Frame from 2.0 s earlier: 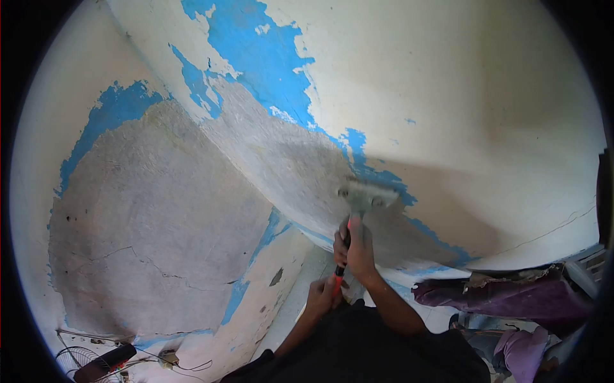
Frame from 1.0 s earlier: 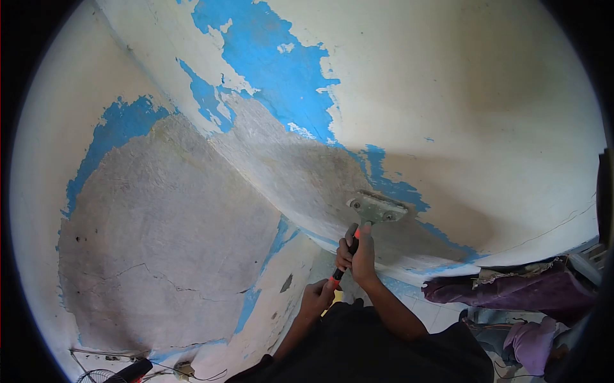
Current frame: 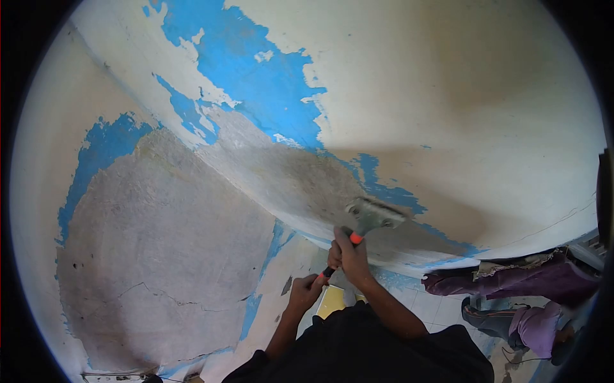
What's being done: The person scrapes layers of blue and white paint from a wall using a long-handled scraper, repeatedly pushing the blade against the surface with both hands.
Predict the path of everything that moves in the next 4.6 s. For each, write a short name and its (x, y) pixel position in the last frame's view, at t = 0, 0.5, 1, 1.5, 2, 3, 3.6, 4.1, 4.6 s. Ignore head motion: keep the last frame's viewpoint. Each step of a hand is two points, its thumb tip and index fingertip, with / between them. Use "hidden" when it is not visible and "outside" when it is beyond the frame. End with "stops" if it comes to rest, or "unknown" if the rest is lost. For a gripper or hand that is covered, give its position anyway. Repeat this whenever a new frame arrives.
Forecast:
left hand: (323, 278)/(324, 284) (326, 282)/(328, 293) (319, 280)/(321, 292) (316, 278)/(318, 290) (316, 278)/(318, 290) (327, 281)/(329, 295) (327, 282)/(330, 297) (333, 278)/(333, 292) (340, 274)/(344, 291)

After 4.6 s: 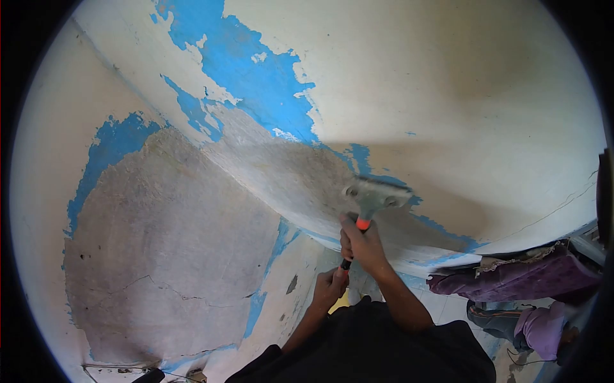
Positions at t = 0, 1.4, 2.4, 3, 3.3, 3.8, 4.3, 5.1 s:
long-handled metal scraper with black and orange grip: (363, 224) (368, 228) (369, 235) (369, 240) (372, 229) (376, 227) (374, 227) (366, 237)
left hand: (340, 267)/(345, 284) (349, 277)/(356, 298) (348, 283)/(352, 302) (352, 285)/(354, 302) (348, 277)/(351, 295) (351, 274)/(354, 294) (352, 278)/(357, 297) (349, 285)/(352, 304)
right hand: (343, 217)/(351, 234) (347, 222)/(356, 242) (349, 230)/(357, 246) (351, 235)/(358, 250) (350, 221)/(358, 240) (355, 219)/(362, 238) (353, 221)/(362, 240) (351, 232)/(357, 249)

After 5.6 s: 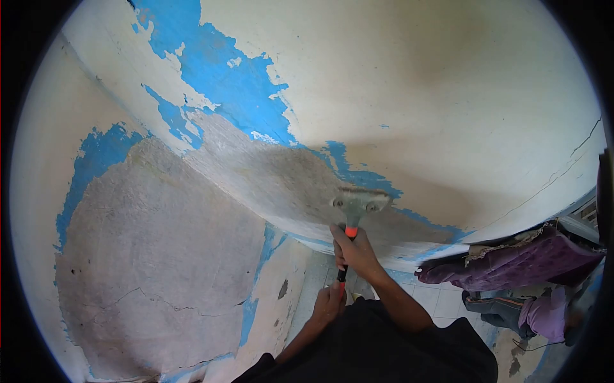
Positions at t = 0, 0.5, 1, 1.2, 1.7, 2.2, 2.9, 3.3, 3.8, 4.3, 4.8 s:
long-handled metal scraper with black and orange grip: (351, 231) (351, 230) (348, 229) (348, 236) (350, 239) (349, 237) (346, 232) (356, 233) (358, 237) (360, 236) (357, 241)
right hand: (333, 227)/(341, 245) (331, 224)/(341, 242) (329, 223)/(338, 241) (329, 231)/(338, 248) (332, 233)/(341, 250) (331, 233)/(342, 250) (328, 229)/(340, 246) (338, 228)/(348, 246) (342, 232)/(353, 249) (344, 232)/(354, 249) (342, 237)/(352, 252)

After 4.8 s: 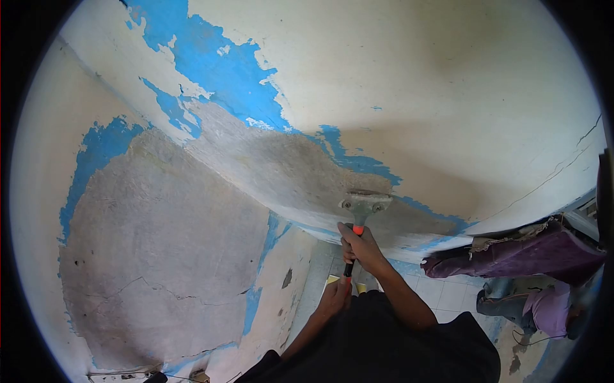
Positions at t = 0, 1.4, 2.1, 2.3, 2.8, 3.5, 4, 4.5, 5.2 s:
long-handled metal scraper with black and orange grip: (358, 230) (361, 231) (368, 230) (369, 232) (374, 226) (370, 225) (357, 226) (357, 228) (359, 217)
left hand: (343, 277)/(347, 294) (344, 275)/(347, 293) (348, 276)/(350, 292) (352, 274)/(354, 291) (358, 269)/(361, 286) (356, 266)/(360, 283) (344, 271)/(348, 291) (343, 275)/(346, 293) (341, 266)/(346, 285)
right hand: (341, 225)/(352, 241) (344, 225)/(353, 241) (352, 225)/(360, 242) (352, 224)/(361, 241) (357, 219)/(366, 236) (353, 218)/(361, 235) (339, 220)/(348, 238) (339, 221)/(348, 239) (338, 209)/(349, 229)

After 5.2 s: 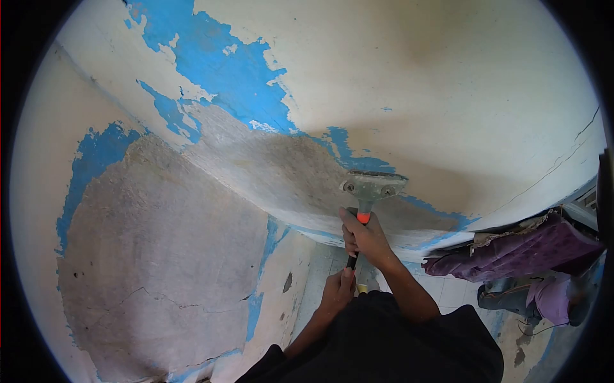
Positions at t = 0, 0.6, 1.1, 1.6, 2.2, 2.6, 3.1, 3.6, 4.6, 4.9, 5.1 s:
long-handled metal scraper with black and orange grip: (364, 218) (360, 226) (363, 228) (359, 229) (357, 224) (355, 224) (348, 221) (343, 216) (332, 216) (331, 213) (332, 221)
left hand: (346, 268)/(351, 286) (346, 276)/(351, 296) (350, 278)/(353, 298) (347, 277)/(352, 297) (346, 273)/(351, 292) (343, 273)/(348, 293) (335, 271)/(340, 292) (327, 265)/(330, 283) (319, 268)/(325, 286) stops
right hand: (343, 210)/(355, 231) (343, 222)/(354, 239) (345, 222)/(355, 240) (342, 223)/(353, 240) (339, 217)/(350, 235) (335, 217)/(347, 234) (328, 215)/(341, 233) (320, 209)/(334, 226) (309, 211)/(322, 228) (308, 207)/(322, 225) (311, 215)/(323, 232)

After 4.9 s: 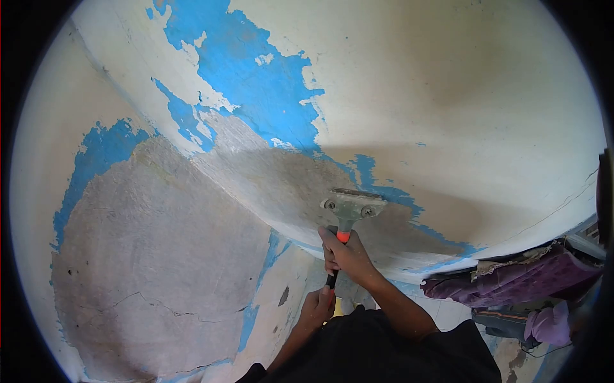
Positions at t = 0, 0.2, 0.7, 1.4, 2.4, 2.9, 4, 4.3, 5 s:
long-handled metal scraper with black and orange grip: (342, 237) (341, 244) (341, 244) (348, 246) (350, 242) (351, 246) (357, 244) (356, 231) (354, 232)
left hand: (325, 287)/(331, 308) (325, 289)/(330, 309) (327, 292)/(333, 312) (335, 292)/(340, 310) (340, 291)/(348, 312) (340, 294)/(347, 314) (342, 299)/(351, 311) (343, 295)/(351, 310) (346, 293)/(352, 309)
right hand: (322, 230)/(334, 250) (322, 238)/(333, 255) (323, 239)/(335, 256) (350, 238)/(336, 246) (354, 239)/(341, 253) (354, 241)/(342, 256) (360, 240)/(347, 252) (359, 228)/(344, 242) (355, 228)/(343, 243)

